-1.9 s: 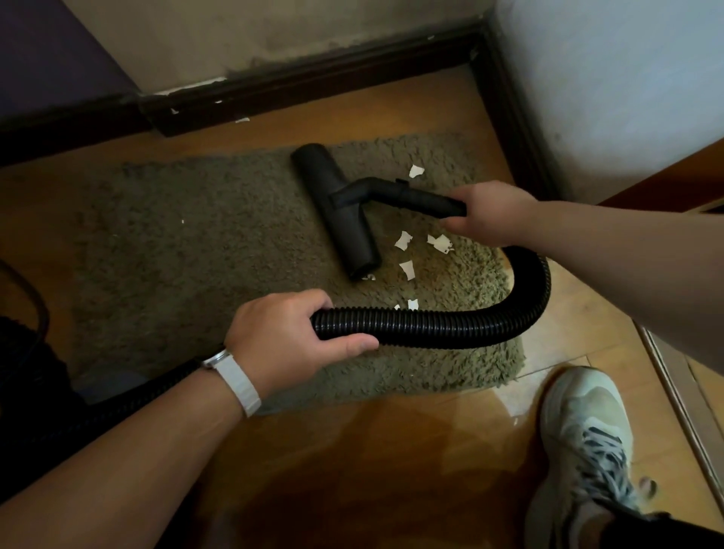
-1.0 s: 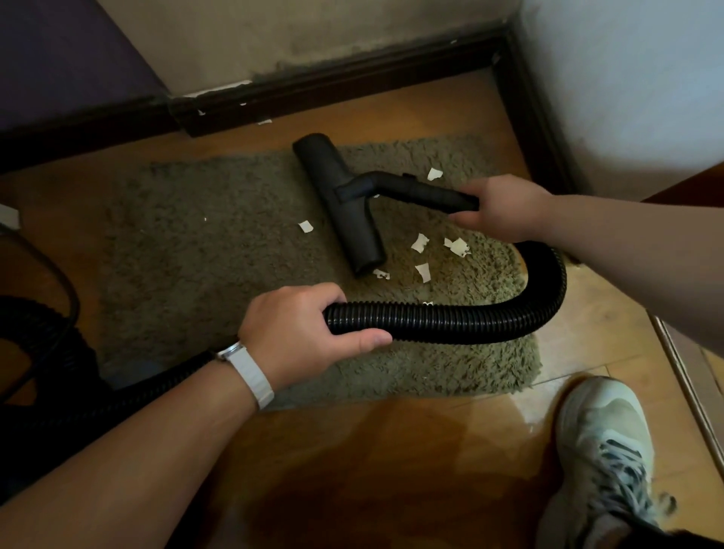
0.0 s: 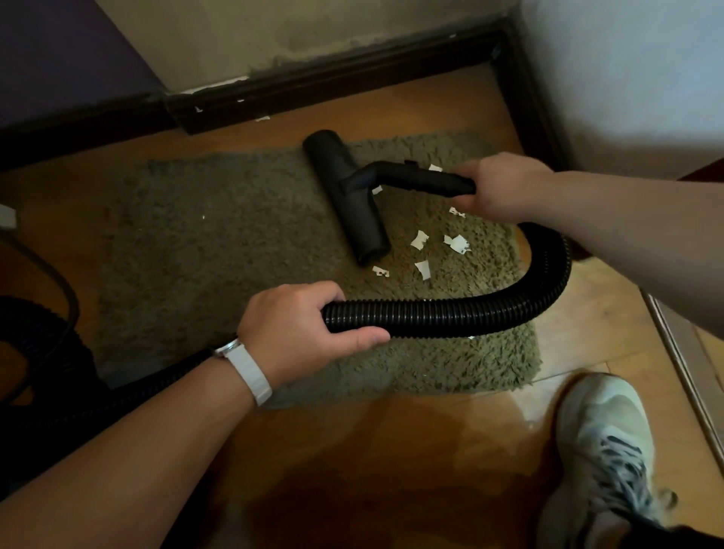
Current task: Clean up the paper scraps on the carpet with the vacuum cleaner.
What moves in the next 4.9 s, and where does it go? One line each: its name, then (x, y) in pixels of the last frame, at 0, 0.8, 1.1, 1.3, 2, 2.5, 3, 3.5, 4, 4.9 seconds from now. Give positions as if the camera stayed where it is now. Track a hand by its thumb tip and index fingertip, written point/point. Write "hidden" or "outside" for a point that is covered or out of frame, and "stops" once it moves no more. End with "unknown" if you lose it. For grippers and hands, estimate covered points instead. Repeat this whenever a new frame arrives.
black vacuum hose with floor nozzle: (366, 180) (408, 171) (400, 174) (401, 175) (455, 166) (464, 157) (430, 174) (429, 151) (431, 157) (407, 157)
left hand: (382, 332)/(342, 319) (389, 328)/(346, 315) (382, 330)/(342, 317) (387, 333)/(346, 320) (416, 332)/(366, 316) (413, 332)/(360, 316) (413, 337)/(363, 318) (401, 328)/(358, 312) (396, 327)/(355, 312) (391, 324)/(349, 311)
right hand: (450, 199)/(457, 190) (493, 204)/(505, 199) (483, 211)/(499, 211) (481, 215)/(494, 214) (528, 219)/(537, 220) (527, 217)/(537, 220) (507, 221)/(516, 215) (506, 212)/(514, 208) (501, 215)/(512, 214) (484, 206)/(494, 205)

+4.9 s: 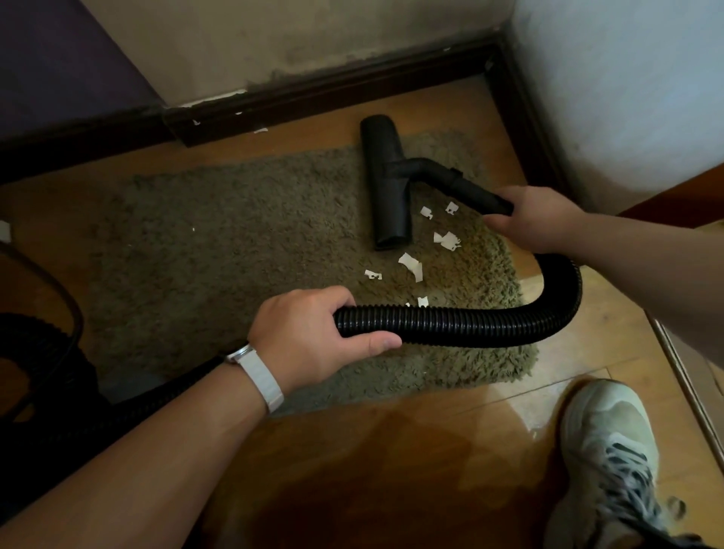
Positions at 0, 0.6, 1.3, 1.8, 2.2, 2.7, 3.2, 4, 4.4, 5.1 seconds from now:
black vacuum hose with floor nozzle: (407, 169) (395, 191) (426, 175) (394, 195) (439, 189) (477, 217) (462, 229) (480, 211) (475, 212) (477, 219)
left hand: (396, 337)/(352, 323) (392, 338)/(352, 323) (394, 343)/(354, 323) (393, 353)/(351, 334) (410, 347)/(365, 330) (462, 361)/(403, 335) (448, 354)/(395, 335) (439, 361)/(389, 337) (436, 363)/(386, 340) (449, 364)/(394, 341)
right hand: (482, 215)/(493, 214) (486, 224)/(491, 215) (513, 226)/(518, 219) (484, 230)/(493, 225) (528, 223)/(538, 218) (582, 267)/(579, 254) (540, 283)/(542, 272) (543, 289)/(551, 280) (527, 300)/(538, 293) (534, 295)/(540, 287)

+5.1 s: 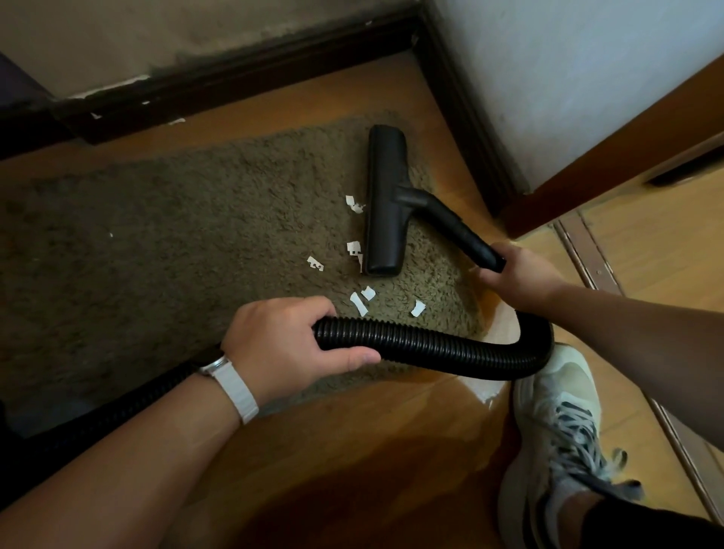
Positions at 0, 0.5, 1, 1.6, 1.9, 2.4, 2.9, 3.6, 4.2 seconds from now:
black vacuum hose with floor nozzle: (408, 198) (379, 216) (369, 231) (364, 253) (391, 220) (357, 242) (370, 263) (370, 277) (381, 226)
left hand: (380, 352)/(331, 334) (373, 351)/(328, 334) (374, 360)/(328, 337) (375, 373)/(331, 347) (377, 370)/(329, 344) (370, 375)/(322, 350) (389, 377)/(339, 352) (385, 381)/(345, 351) (388, 367)/(339, 344)
right hand: (476, 270)/(482, 261) (471, 271)/(472, 259) (467, 274)/(472, 262) (465, 284)/(466, 264) (488, 264)/(494, 246) (461, 279)/(463, 259) (486, 274)/(480, 250) (479, 264)/(458, 227) (493, 226)/(483, 195)

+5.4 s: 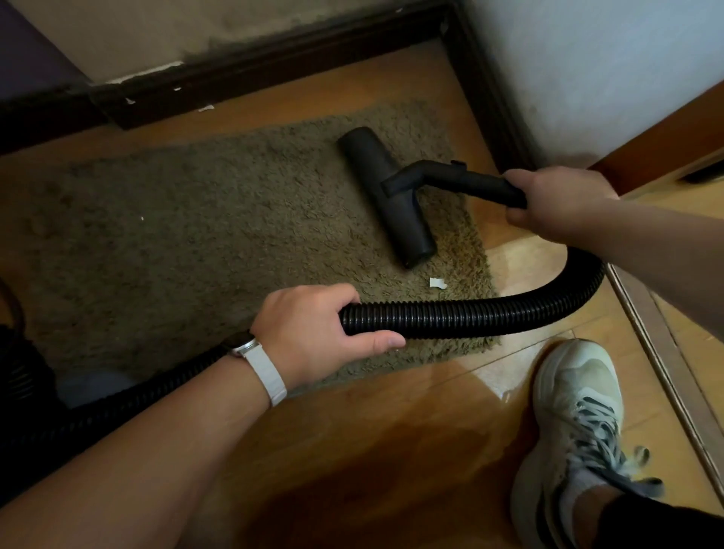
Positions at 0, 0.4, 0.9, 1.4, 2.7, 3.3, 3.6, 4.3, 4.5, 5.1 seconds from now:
black vacuum hose with floor nozzle: (404, 181) (381, 186) (365, 194) (443, 203) (409, 272) (411, 234) (347, 250) (241, 251) (212, 248) (195, 245)
left hand: (401, 334)/(356, 318) (399, 340)/(349, 319) (393, 342)/(347, 322) (431, 353)/(382, 328) (435, 375)/(389, 345) (428, 380)/(380, 346) (381, 385)/(337, 356) (303, 389)/(263, 382) (270, 378)/(230, 378) (233, 383)/(194, 376)
right hand: (508, 208)/(513, 190) (481, 216)/(485, 200) (462, 223)/(463, 207) (553, 253)/(549, 221) (520, 301)/(515, 282) (512, 276)/(512, 262) (451, 269)/(449, 254) (339, 235)/(338, 224) (308, 233)/(309, 222) (288, 247)/(284, 223)

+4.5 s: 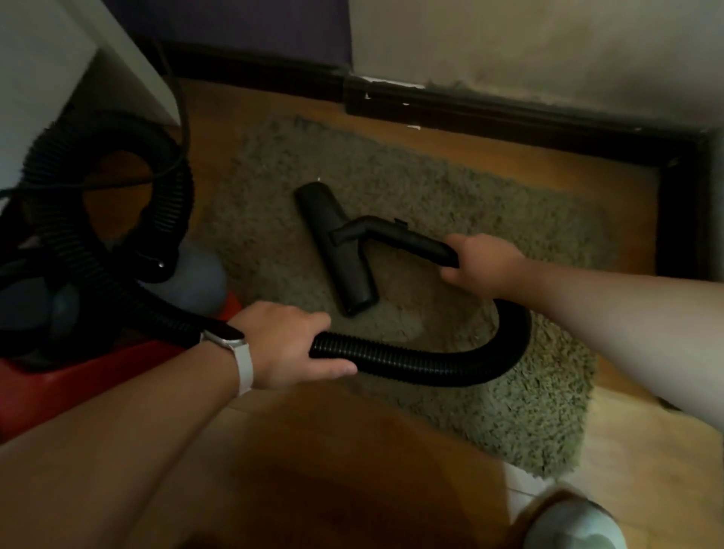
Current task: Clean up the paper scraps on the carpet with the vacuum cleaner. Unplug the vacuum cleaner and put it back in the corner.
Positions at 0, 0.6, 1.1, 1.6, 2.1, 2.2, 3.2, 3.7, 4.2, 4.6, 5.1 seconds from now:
black vacuum hose with floor nozzle: (353, 232) (342, 222) (313, 215) stops
left hand: (355, 366)/(321, 343) (329, 351)/(299, 323) (172, 341)/(174, 290) outside outside outside outside outside outside unknown
right hand: (441, 267)/(446, 259) (419, 269)/(425, 248) (305, 276)/(289, 226) outside outside outside outside outside outside unknown

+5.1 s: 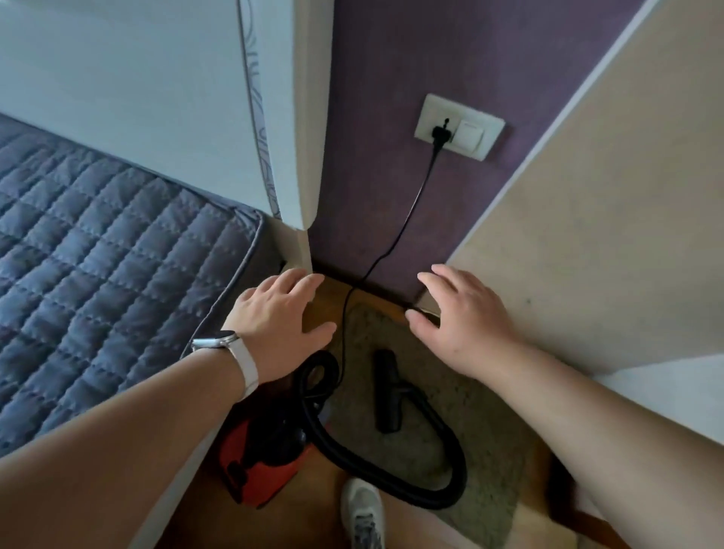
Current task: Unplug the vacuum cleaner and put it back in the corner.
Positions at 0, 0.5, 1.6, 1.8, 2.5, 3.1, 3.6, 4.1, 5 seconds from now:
black vacuum hose with floor nozzle: (396, 391) (396, 391) (396, 391) (396, 391) (396, 391) (396, 391) (395, 392) (391, 393) (473, 521)
red and black canister vacuum cleaner: (269, 439) (269, 439) (269, 439) (269, 439) (269, 439) (269, 439) (274, 440) (286, 442) (244, 432)
black power plug with cord: (440, 136) (440, 136) (415, 177) (399, 213) (277, 358) (299, 393) (308, 393) (300, 369) (289, 209)
left hand: (338, 317)/(324, 265) (417, 208)/(407, 180) (409, 239)/(408, 253) (380, 274)/(373, 288) (246, 394)/(244, 405) (272, 431)/(266, 442) (291, 430)/(285, 429) (299, 418)/(294, 416) (266, 355)/(232, 377)
right hand: (408, 307)/(420, 270) (444, 198)/(453, 174) (407, 207)/(423, 221) (385, 240)/(401, 258) (323, 400)/(331, 407) (335, 464)/(346, 452) (332, 473)/(344, 462) (338, 464)/(356, 462) (374, 475)/(395, 424)

